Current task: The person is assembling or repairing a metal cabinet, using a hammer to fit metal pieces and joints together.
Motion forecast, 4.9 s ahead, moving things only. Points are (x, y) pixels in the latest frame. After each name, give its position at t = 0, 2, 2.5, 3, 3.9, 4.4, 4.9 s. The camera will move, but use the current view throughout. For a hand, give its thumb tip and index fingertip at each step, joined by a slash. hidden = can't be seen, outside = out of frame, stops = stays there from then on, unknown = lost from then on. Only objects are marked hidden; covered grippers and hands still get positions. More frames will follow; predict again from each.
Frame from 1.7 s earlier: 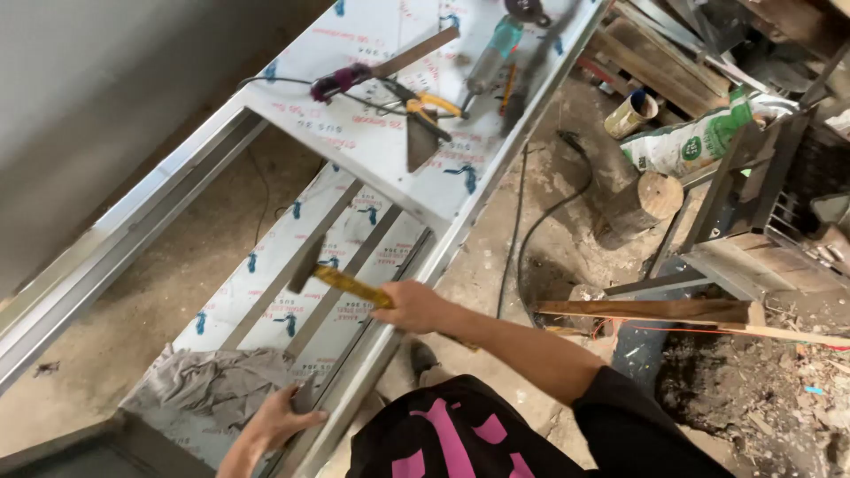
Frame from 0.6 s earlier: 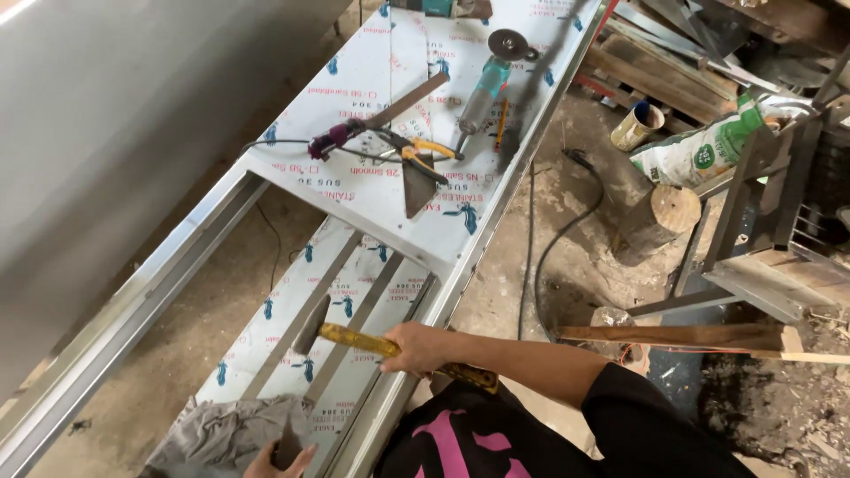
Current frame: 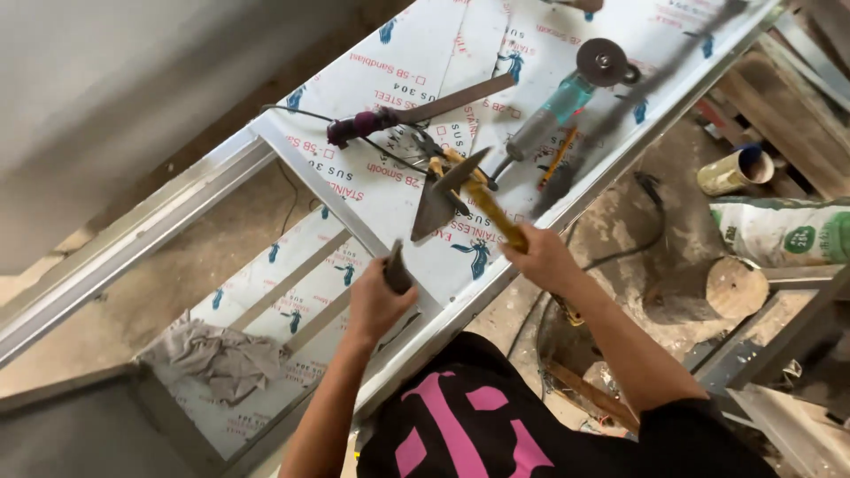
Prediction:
yellow-handled hammer: (502, 223) (512, 205) (518, 222) (531, 225) (492, 211) (264, 356) (218, 453)
dark steel block: (396, 270) (430, 237) (430, 237) (430, 237) (430, 237) hidden hidden
right hand: (496, 251)/(510, 252) (521, 232)/(533, 229) (507, 241)/(523, 241) (518, 238)/(531, 241) (488, 228)/(508, 240) (269, 368)/(285, 355) (214, 465)/(232, 448)

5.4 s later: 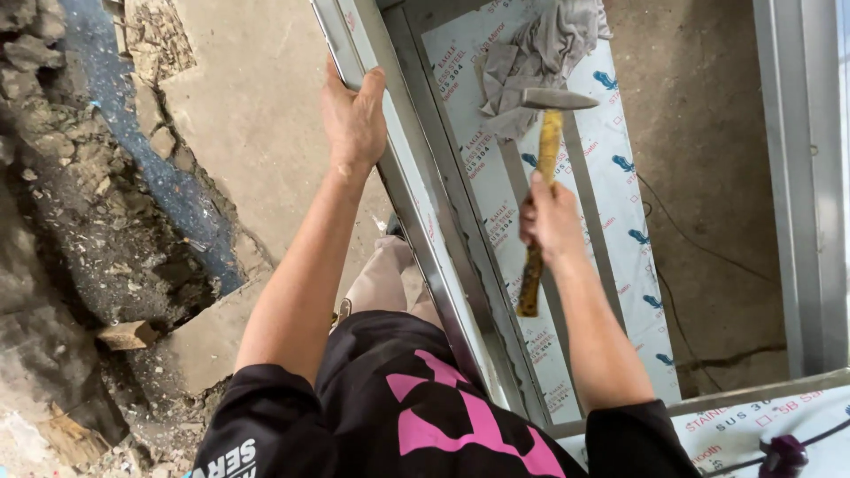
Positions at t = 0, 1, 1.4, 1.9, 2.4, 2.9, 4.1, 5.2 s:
yellow-handled hammer: (543, 179) (514, 237) (517, 251) (507, 271) (572, 307) (552, 344) outside (470, 80)
dark steel block: hidden hidden hidden hidden hidden hidden outside (571, 76)
left hand: (373, 72)/(357, 50) (378, 81)/(365, 58) (375, 82)/(361, 55) (377, 81)/(364, 59) (382, 77)/(372, 67) (379, 72)/(370, 61) (355, 64)/(346, 26) (549, 45)/(529, 84)
right hand: (521, 183)/(520, 214) (499, 233)/(507, 255) (500, 250)/(507, 268) (512, 263)/(517, 284) (550, 308)/(555, 333) (544, 337)/(551, 361) outside (533, 74)/(578, 51)

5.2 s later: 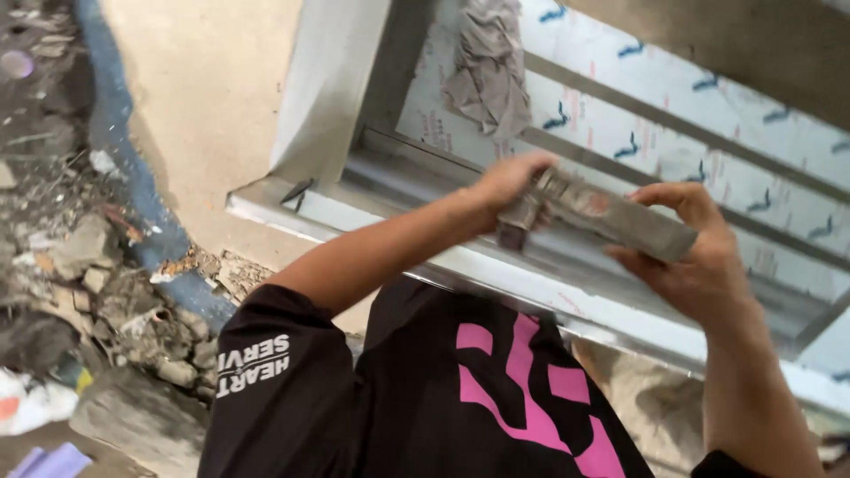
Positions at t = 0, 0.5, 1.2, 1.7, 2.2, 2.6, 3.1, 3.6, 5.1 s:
yellow-handled hammer: (521, 219) (591, 233) (582, 226) (576, 234) (604, 211) (613, 197) (615, 223) (630, 223) (595, 223)
dark steel block: (618, 216) (460, 224) (476, 235) (466, 233) (474, 242) (471, 239) (467, 246) (485, 246) (444, 215)
left hand: (552, 155)/(559, 183) (485, 193)/(479, 205) (501, 206)/(485, 225) (497, 226)/(490, 232) (496, 224)/(480, 238) (494, 219)/(477, 236) (498, 224)/(479, 240) (511, 235)/(497, 250) (470, 201)/(457, 213)
right hand: (606, 263)/(621, 226) (585, 245)/(604, 246) (567, 236)/(591, 239) (558, 241)/(580, 240) (589, 221)/(606, 222) (596, 221)/(607, 225) (610, 226)/(620, 225) (620, 227)/(632, 231) (573, 227)/(597, 227)

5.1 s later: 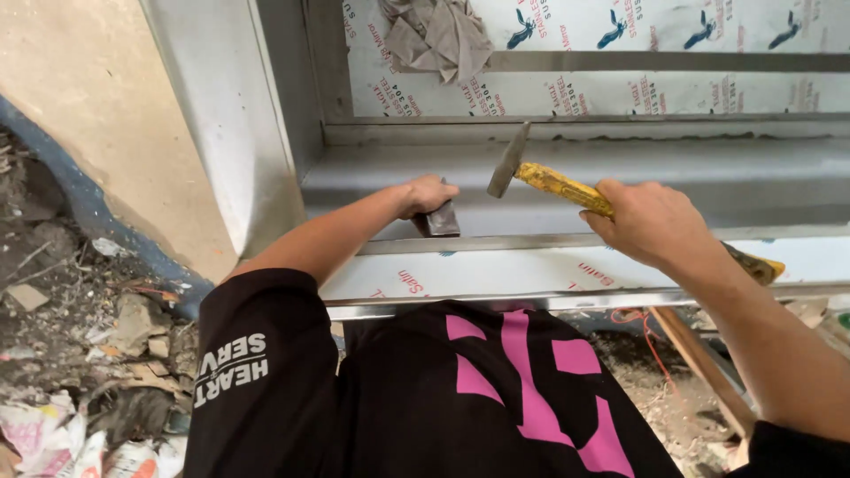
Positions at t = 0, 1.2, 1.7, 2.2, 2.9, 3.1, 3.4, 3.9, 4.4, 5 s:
yellow-handled hammer: (604, 204) (576, 177) (546, 208) (522, 202) (508, 180) (491, 225) (481, 223) (514, 184) (492, 220) (474, 200)
dark steel block: (438, 218) (446, 228) (429, 230) (412, 228) (394, 152) (385, 156) (393, 210) (403, 225) (401, 211) (292, 151)
left hand: (459, 194)/(450, 210) (463, 216)/(453, 229) (449, 224)/(440, 234) (431, 217)/(422, 232) (393, 117)/(389, 128) (391, 121)/(382, 128) (405, 179)/(405, 181) (421, 201)/(413, 208) (407, 182)/(408, 181) (256, 78)/(260, 80)
right hand: (581, 218)/(608, 206) (562, 205)/(574, 204) (542, 209)/(550, 206) (521, 203)/(530, 202) (503, 197)/(519, 191) (488, 228)/(498, 219) (485, 221)/(493, 213) (501, 208)/(515, 198) (491, 227)/(498, 215) (469, 214)/(476, 204)

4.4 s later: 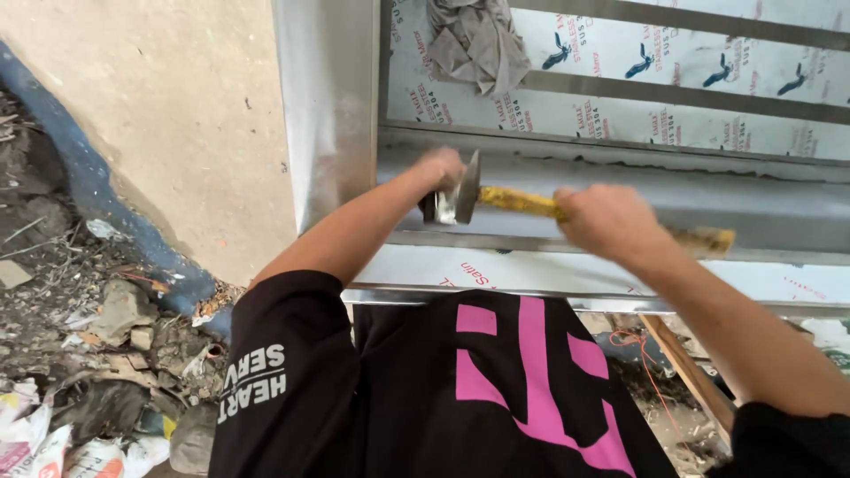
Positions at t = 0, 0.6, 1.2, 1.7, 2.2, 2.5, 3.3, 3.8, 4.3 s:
yellow-handled hammer: (564, 210) (551, 188) (525, 208) (512, 182) (494, 194) (478, 196) (517, 199) (581, 208) (609, 222)
dark steel block: (442, 204) (396, 119) (277, 163) (271, 164) (279, 168) (274, 162) (276, 164) stops
left hand: (452, 176)/(452, 175) (384, 40)/(379, 46) (289, 105)/(256, 121) (289, 107)/(260, 121) (291, 112)/(261, 119) (289, 109)/(260, 115) (290, 108)/(263, 116) (295, 111)/(266, 127) (273, 107)/(247, 119)
right hand: (564, 216)/(570, 205) (546, 201)/(551, 193) (530, 209)/(536, 202) (510, 215)/(518, 203) (488, 214)/(497, 204) (479, 217)/(488, 206) (517, 224)/(525, 212) (574, 234)/(583, 225) (604, 233)/(615, 220)

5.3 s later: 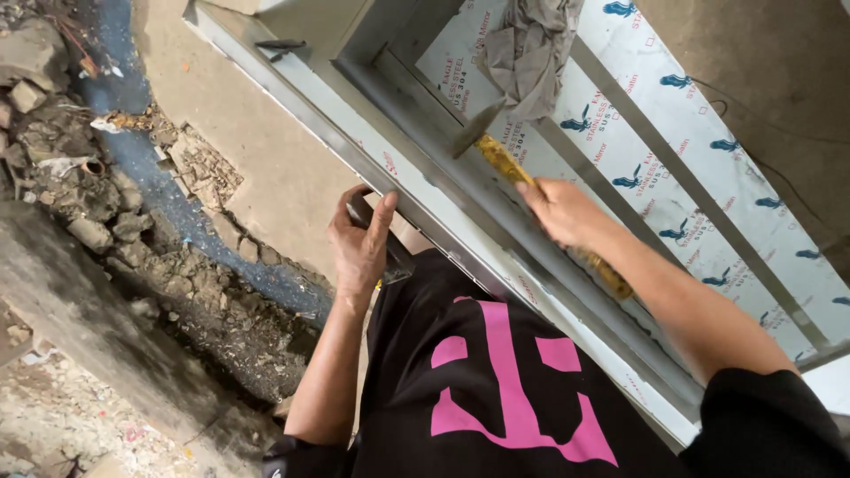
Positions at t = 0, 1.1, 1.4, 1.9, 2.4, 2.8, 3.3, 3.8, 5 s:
yellow-handled hammer: (531, 191) (608, 228) (651, 248) (657, 256) (657, 300) (704, 323) (710, 361) (768, 391) (731, 388)
dark steel block: (381, 242) (387, 238) (420, 267) (494, 323) (495, 317) (501, 321) (491, 311) (575, 350) (567, 292)
left hand: (390, 196)/(374, 190) (391, 200)/(382, 205) (424, 230)/(399, 214) (502, 290)/(480, 267) (503, 287)/(486, 273) (506, 288)/(492, 274) (499, 281)/(486, 270) (591, 314)/(566, 301) (610, 297)/(574, 296)
right hand: (523, 179)/(530, 203) (589, 233)/(595, 265) (638, 245)/(641, 273) (633, 258)/(635, 279) (654, 296)/(655, 311) (681, 325)/(684, 344) (703, 356)/(708, 375) (756, 391)/(765, 414) (717, 381)/(726, 398)

